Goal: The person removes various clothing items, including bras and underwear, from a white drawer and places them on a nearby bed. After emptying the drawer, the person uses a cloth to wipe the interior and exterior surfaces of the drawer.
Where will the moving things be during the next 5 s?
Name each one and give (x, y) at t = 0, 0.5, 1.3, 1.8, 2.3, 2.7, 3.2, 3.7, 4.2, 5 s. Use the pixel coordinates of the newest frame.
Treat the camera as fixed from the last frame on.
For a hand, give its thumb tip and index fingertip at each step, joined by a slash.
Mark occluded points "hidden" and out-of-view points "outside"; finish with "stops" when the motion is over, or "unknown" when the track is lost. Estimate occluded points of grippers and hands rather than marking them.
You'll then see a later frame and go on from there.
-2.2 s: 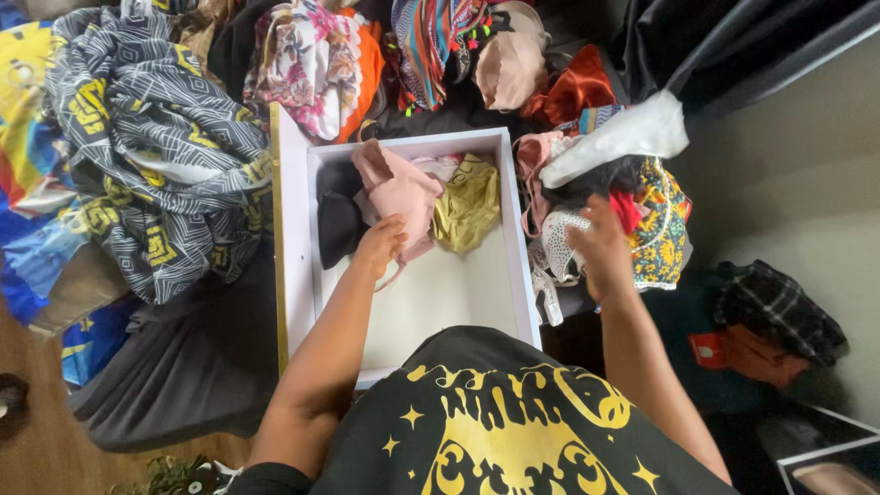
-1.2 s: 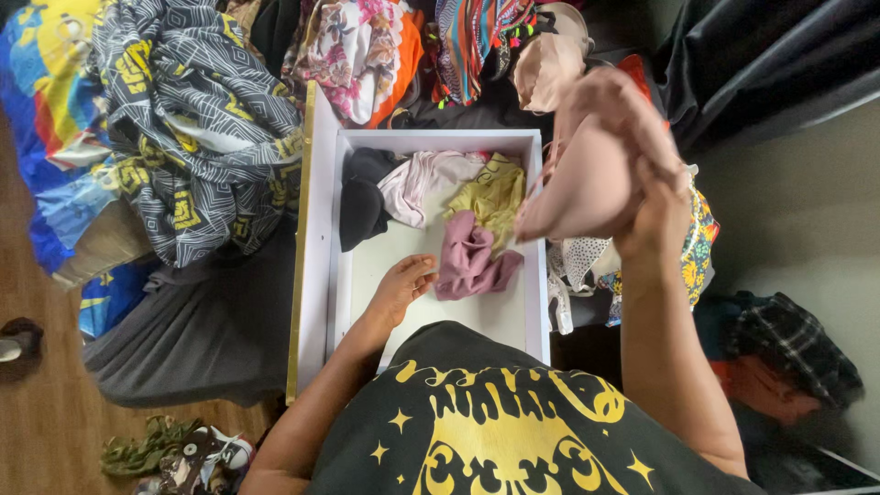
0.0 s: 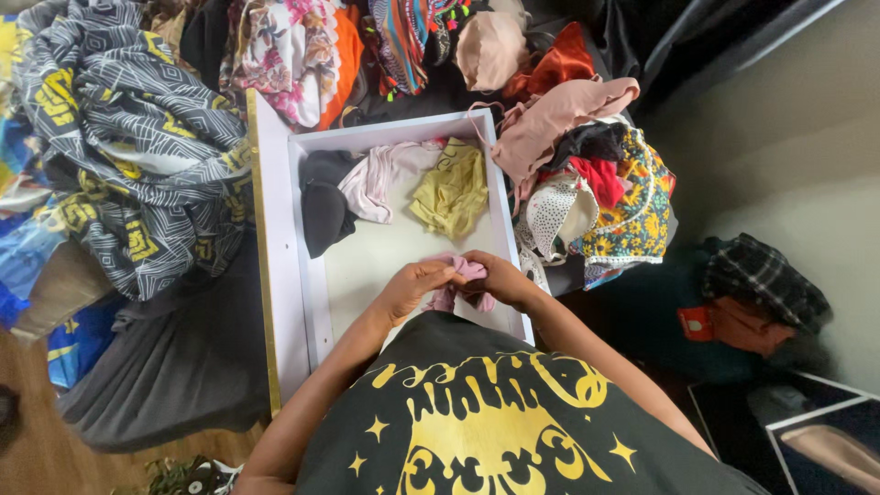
mauve underwear: (461, 282) (577, 203) (549, 213) stops
yellow underwear: (451, 190) (451, 190) (451, 190) (448, 185) (440, 264) (589, 141) (608, 155) (640, 153) stops
pale pink underwear with red trim: (385, 175) (385, 175) (385, 175) (385, 175) (385, 175) (385, 175) (385, 175) (383, 162) (423, 216) (619, 169)
left hand: (448, 273)/(461, 281) (405, 272)/(412, 271) (411, 268)/(417, 269) (384, 285)/(390, 283) (390, 281)/(397, 277) (401, 285)/(407, 283) (402, 273)/(405, 274) (392, 214)/(385, 209) (429, 262)/(447, 267) (351, 229)/(350, 225)
right hand: (464, 289)/(457, 266) (612, 177)/(608, 166) (539, 202)/(538, 179) (452, 246)/(437, 232) (465, 260)/(464, 256) (620, 170)/(634, 162) (604, 205)/(634, 186) (486, 242)/(490, 222) (450, 268)/(448, 232) (644, 145)/(658, 128)

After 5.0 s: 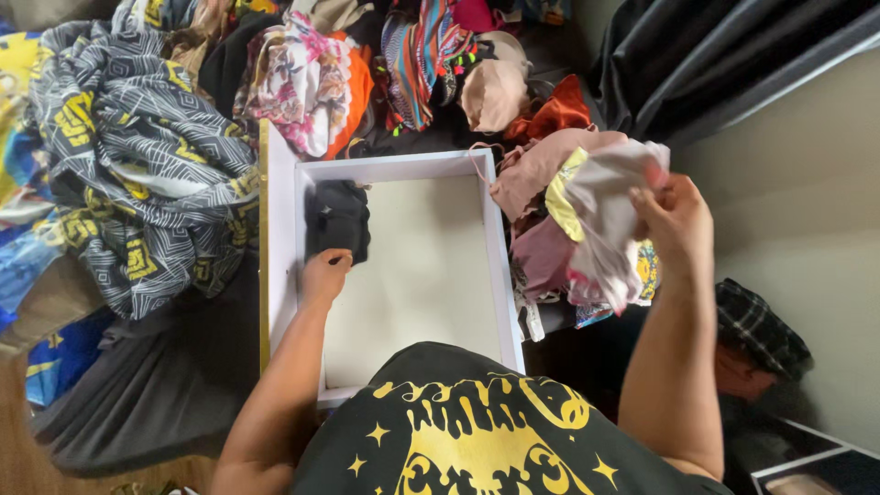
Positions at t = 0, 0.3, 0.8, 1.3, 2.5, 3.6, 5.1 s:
pale pink underwear with red trim: (612, 220) (578, 199) (589, 203) (589, 203) (589, 203) hidden hidden
black padded bra: (340, 223) (387, 244) (488, 303) (597, 285) (599, 190) (601, 255) hidden
left hand: (348, 258)/(348, 253) (389, 279)/(393, 277) (443, 305)/(450, 303) (550, 296)/(549, 276) (520, 303)/(519, 281) (460, 466)/(474, 453) outside
right hand: (635, 197)/(648, 181) (550, 243)/(580, 207) (518, 274)/(499, 257) (642, 273)/(646, 272) (560, 212)/(594, 186) (467, 469)/(483, 460) outside

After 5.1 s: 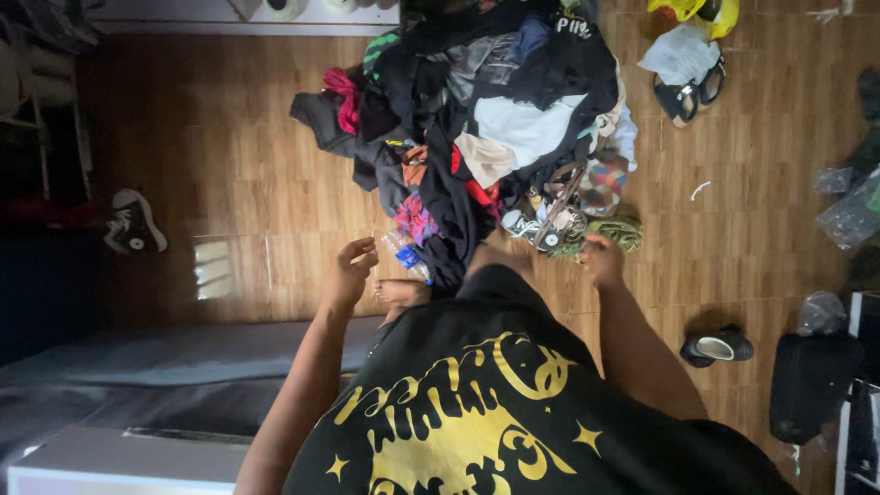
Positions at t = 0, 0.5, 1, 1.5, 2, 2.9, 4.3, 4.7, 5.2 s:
green patterned cloth: (608, 231) (608, 231) (608, 231) (608, 231) (608, 231) (608, 231) (607, 244) (639, 280) (617, 293)
left hand: (375, 254)/(372, 243) (503, 221)/(496, 213) (540, 242)/(531, 233) (524, 287)/(518, 279) (556, 340)/(550, 332) (634, 278)/(625, 271) (594, 281)/(585, 277) (604, 302)/(598, 290) (571, 307)/(571, 297)
right hand: (585, 238)/(582, 228) (645, 205)/(642, 196) (671, 210)/(664, 204) (690, 294)/(685, 289) (680, 299)/(675, 287) (682, 247)/(678, 241) (607, 287)/(609, 292) (651, 277)/(638, 279) (657, 252)/(652, 241)

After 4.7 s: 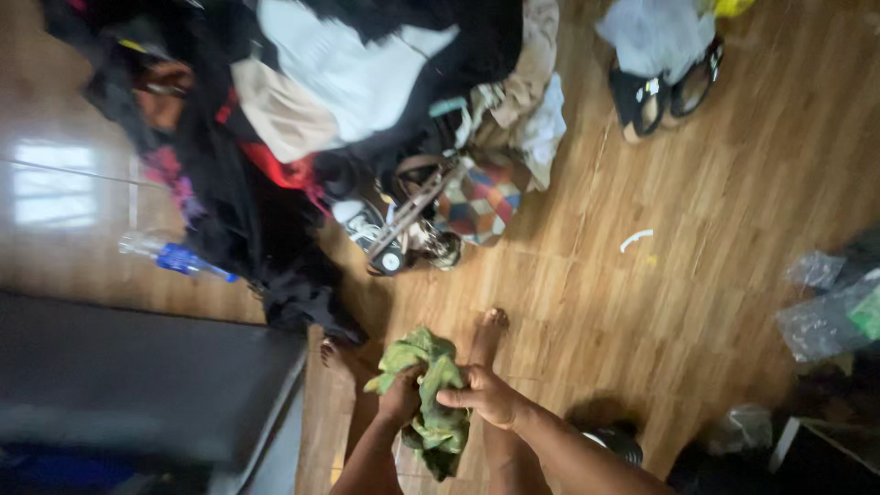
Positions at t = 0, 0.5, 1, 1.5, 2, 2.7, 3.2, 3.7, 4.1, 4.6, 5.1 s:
green patterned cloth: (426, 392) (268, 455) outside hidden hidden outside hidden outside outside outside outside
left hand: (422, 381)/(424, 360) (213, 448)/(231, 423) outside unknown
right hand: (441, 396)/(428, 389) (423, 374)/(429, 348) outside unknown

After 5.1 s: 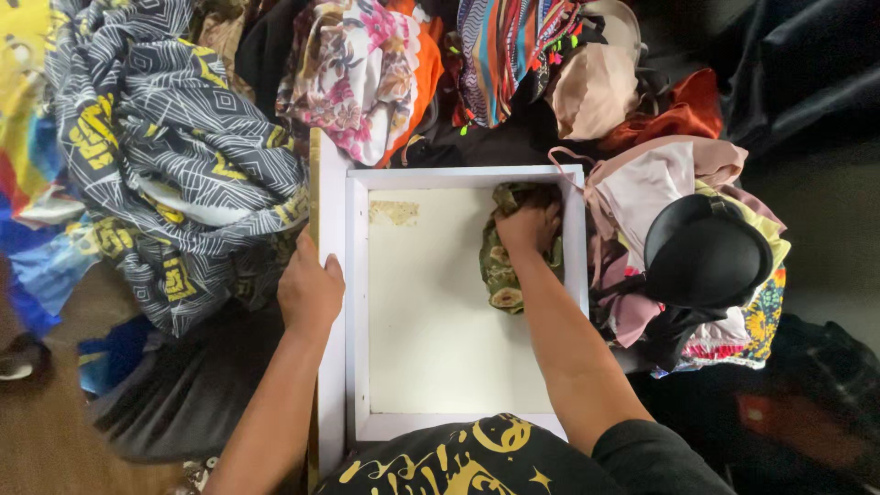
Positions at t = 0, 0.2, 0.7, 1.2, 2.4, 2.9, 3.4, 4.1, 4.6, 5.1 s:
green patterned cloth: (517, 247) (514, 262) (472, 245) (440, 250) (415, 292) (442, 371) (523, 378) (490, 435) (369, 390) (378, 327)
white drawer with gold-edged front: (457, 302) (451, 294) (460, 296) (457, 287) (459, 293) (460, 306) (455, 306) (458, 306) (462, 319) (461, 307)
left hand: (332, 258)/(303, 229) (329, 255)/(301, 226) (328, 261)/(300, 209) (328, 258)/(300, 208) (332, 333)/(297, 293) (334, 394)/(303, 356) (337, 391)/(303, 355) (330, 382)/(304, 347) (325, 396)/(304, 363) (327, 394)/(306, 361)
right hand: (495, 210)/(529, 193) (503, 250)/(510, 217) (442, 219)/(466, 193) (415, 227)/(428, 201) (392, 278)/(386, 265) (387, 396)/(383, 395) (461, 397)/(452, 387) (519, 407)/(508, 376) (360, 422)/(366, 389) (358, 307)/(358, 290)

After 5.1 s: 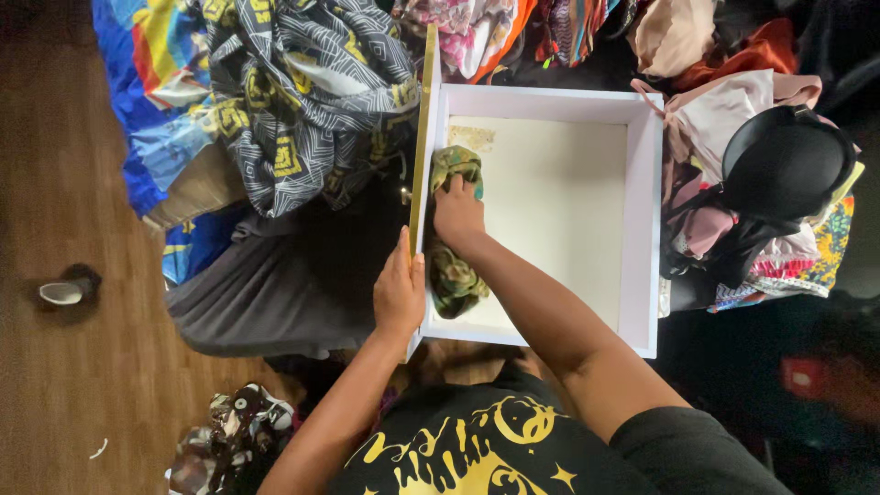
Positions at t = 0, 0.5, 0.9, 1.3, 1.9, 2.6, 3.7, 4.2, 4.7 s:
green patterned cloth: (455, 231) (463, 253) (471, 185) (467, 248) (472, 174) (473, 175) (433, 322) (425, 287) (429, 267)
white drawer with gold-edged front: (536, 217) (533, 211) (536, 211) (535, 211) (529, 201) (528, 205) (542, 230) (545, 218) (538, 228)
left hand: (421, 258)/(403, 229) (420, 256)/(404, 229) (419, 256)/(403, 230) (421, 255)/(405, 227) (418, 254)/(404, 229) (417, 254)/(404, 229) (401, 318)/(413, 299) (405, 330)/(414, 319) (440, 315)/(397, 278)
right hand: (441, 207)/(440, 196) (441, 234)/(441, 227) (449, 158)/(449, 155) (446, 228)/(445, 220) (445, 154)/(449, 150) (447, 184)/(455, 172) (425, 349)/(409, 302) (411, 308)/(392, 278) (400, 290)/(387, 266)

